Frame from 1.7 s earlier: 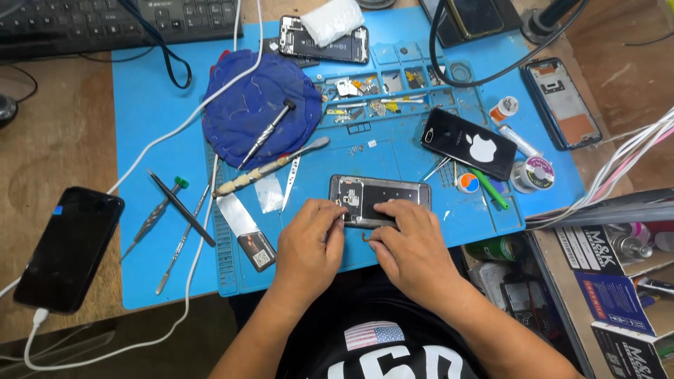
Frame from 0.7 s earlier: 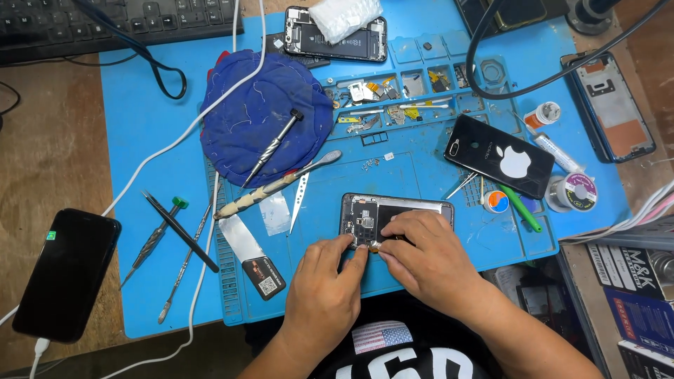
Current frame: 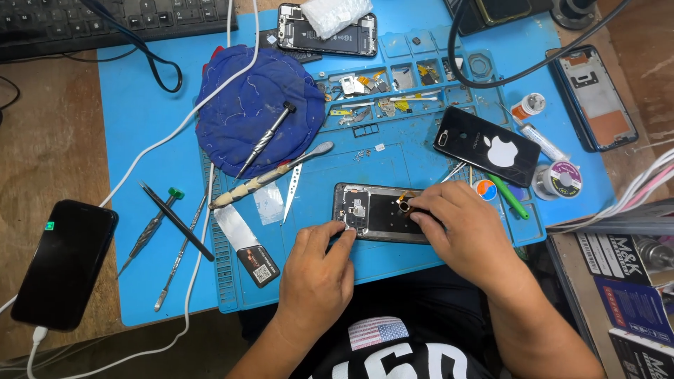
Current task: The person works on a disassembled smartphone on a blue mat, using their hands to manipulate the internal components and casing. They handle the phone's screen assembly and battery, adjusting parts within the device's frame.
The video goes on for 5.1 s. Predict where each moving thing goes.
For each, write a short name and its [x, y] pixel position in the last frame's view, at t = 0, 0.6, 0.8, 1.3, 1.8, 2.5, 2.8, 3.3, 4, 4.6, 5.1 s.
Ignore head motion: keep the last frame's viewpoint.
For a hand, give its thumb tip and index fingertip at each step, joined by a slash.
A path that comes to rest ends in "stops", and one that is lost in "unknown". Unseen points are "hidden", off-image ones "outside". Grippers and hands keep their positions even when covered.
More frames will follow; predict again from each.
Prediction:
fingerprint sensor with orange flex cable: [403, 204] [403, 206] [402, 206] [380, 207] [358, 207] [355, 216] stops
left hand: [342, 252]/[350, 229] [343, 253]/[351, 231] [342, 254]/[349, 232] [337, 253]/[352, 238] [337, 252]/[351, 239] [336, 249]/[352, 236] [343, 249]/[357, 231] [339, 248]/[355, 230] [349, 248]/[361, 227] [349, 252]/[360, 237] [174, 241]/[179, 214]
right hand: [417, 216]/[412, 202] [411, 204]/[408, 201] [415, 201]/[418, 190] [391, 215]/[389, 211] [379, 220]/[373, 221] [368, 253]/[364, 230] [368, 252]/[369, 230] [371, 251]/[372, 229] [374, 249]/[374, 227] [387, 249]/[384, 230] [390, 254]/[394, 201]

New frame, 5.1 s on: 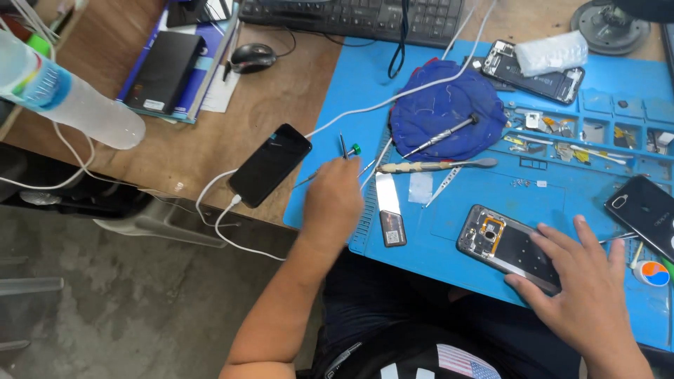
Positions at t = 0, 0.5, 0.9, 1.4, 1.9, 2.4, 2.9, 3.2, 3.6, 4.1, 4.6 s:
opened smartphone with exposed internals: [512, 251] [510, 249] [514, 249] [516, 249] [522, 249] [527, 251] [517, 247] [510, 245] [516, 249] [531, 246] [513, 251]
silver precision screwdriver with black cap: [442, 136] [442, 136] [445, 128] [499, 157] [524, 174] [525, 195] [518, 195] [498, 188] [489, 186] [495, 187] [502, 189]
left hand: [348, 179]/[357, 163] [330, 158]/[333, 153] [444, 138]/[458, 124] [510, 160]/[521, 105] [527, 181]/[529, 125] [527, 205]/[527, 149] [517, 206]/[529, 153] [497, 198]/[516, 155] [489, 195]/[512, 155] [518, 190]/[548, 169] [495, 201]/[532, 164]
right hand: [511, 279]/[535, 235] [511, 278]/[531, 238] [508, 275]/[532, 239] [512, 278]/[533, 242] [538, 259]/[554, 236] [522, 225]/[525, 226] [511, 218]/[513, 219] [497, 230]/[501, 217] [484, 237]/[490, 220] [492, 208]/[515, 154] [522, 186]/[518, 185]

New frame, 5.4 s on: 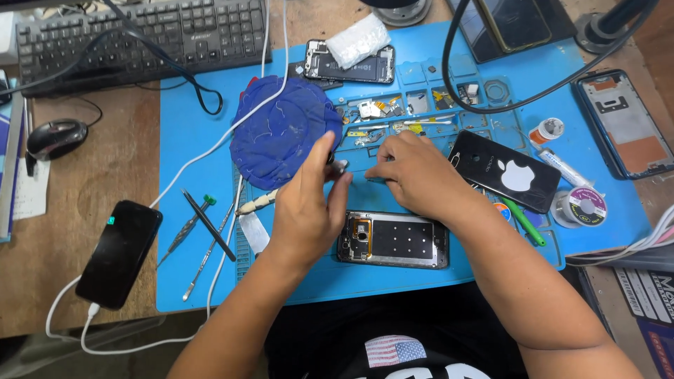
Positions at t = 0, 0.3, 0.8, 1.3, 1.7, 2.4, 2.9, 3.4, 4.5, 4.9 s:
silver precision screwdriver with black cap: [337, 166] [350, 159] [334, 164] [325, 184] [330, 185] [331, 210] [335, 216] hidden hidden [321, 192]
left hand: [344, 174]/[331, 134] [351, 162]/[335, 121] [338, 170]/[305, 128] [335, 189]/[298, 153] [340, 192]/[311, 156] [338, 214]/[324, 182] [335, 223]/[328, 190] [351, 218]/[364, 183] [339, 220]/[347, 179] [327, 201]/[301, 162]
right hand: [387, 175]/[376, 180] [390, 177]/[380, 182] [368, 186]/[365, 181] [362, 190]/[361, 190] [364, 191]/[362, 192] [356, 215]/[353, 214] [362, 216]/[358, 221] [363, 195]/[346, 172] [369, 193]/[367, 188] [363, 210]/[360, 193]

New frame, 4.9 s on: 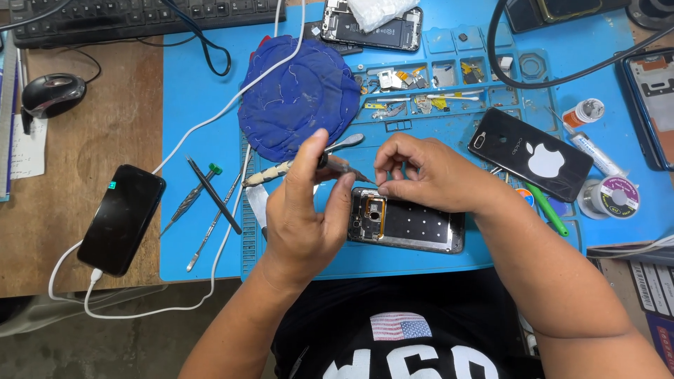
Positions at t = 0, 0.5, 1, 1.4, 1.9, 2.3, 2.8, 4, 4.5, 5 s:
silver precision screwdriver with black cap: [340, 165] [342, 164] [341, 191] [337, 204] hidden hidden hidden [361, 152] [374, 132] [365, 136]
left hand: [346, 176]/[322, 131] [345, 173]/[310, 130] [350, 195]/[327, 158] [342, 209]/[333, 175] [349, 212]/[354, 187] [342, 217]/[354, 193] [357, 223]/[364, 198] [369, 163]/[353, 125] [378, 141]/[368, 100] [369, 144]/[352, 104]
right hand: [380, 188]/[378, 170] [381, 182]/[378, 161] [377, 198]/[365, 182] [375, 190]/[369, 193] [414, 183]/[395, 193] [413, 195]/[389, 198] [407, 194]/[391, 196] [414, 162]/[411, 165] [411, 158]/[403, 161] [396, 155]/[392, 153]

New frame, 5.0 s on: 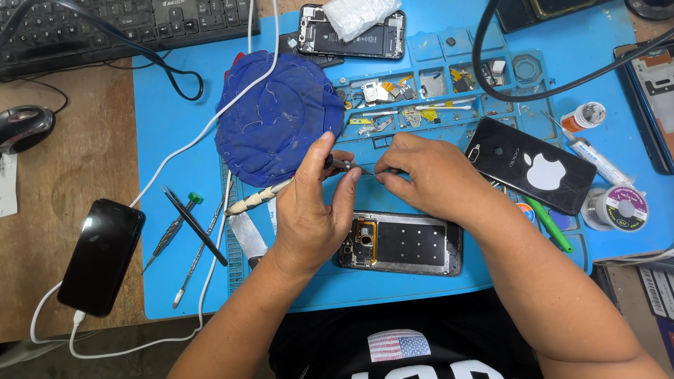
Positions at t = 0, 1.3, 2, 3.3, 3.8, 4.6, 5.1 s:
opened smartphone with exposed internals: [399, 243] [398, 245] [402, 248] [406, 267] [404, 276] [408, 264] [405, 270]
silver precision screwdriver with black cap: [344, 165] [336, 225] hidden hidden hidden hidden hidden
left hand: [351, 171]/[326, 133] [347, 231]/[316, 208] [369, 274]/[362, 264] [381, 286]/[394, 274] [365, 282]/[391, 264] [379, 274]/[362, 246] [368, 276]/[359, 251]
right hand: [383, 175]/[379, 172] [370, 227]/[359, 227] [381, 218]/[371, 223] [393, 281]/[389, 227] [384, 271]/[373, 221] [394, 273]/[394, 269] [390, 167]/[398, 163]

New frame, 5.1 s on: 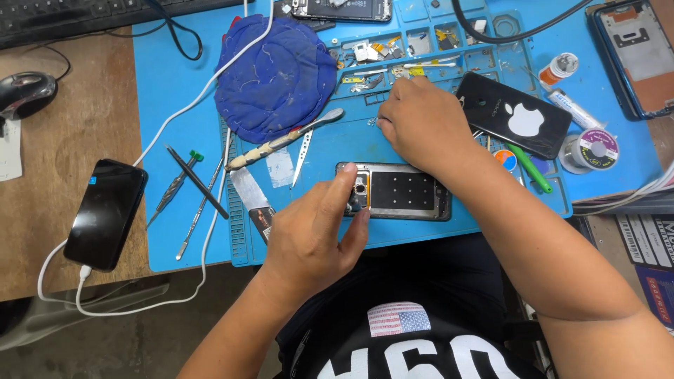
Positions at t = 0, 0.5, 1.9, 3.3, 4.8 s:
opened smartphone with exposed internals: [394, 192] [388, 191] [362, 196] [341, 195] [373, 198]
silver precision screwdriver with black cap: hidden [345, 202] [279, 197] [273, 198] [325, 207]
left hand: [361, 206]/[350, 169] [355, 204]/[335, 176] [297, 203]/[235, 174] [294, 204]/[235, 176] [341, 214]/[319, 183]
right hand: [381, 122]/[388, 120] [401, 194]/[397, 198] [396, 201]/[388, 197] [360, 213]/[362, 213] [371, 204]/[366, 205]

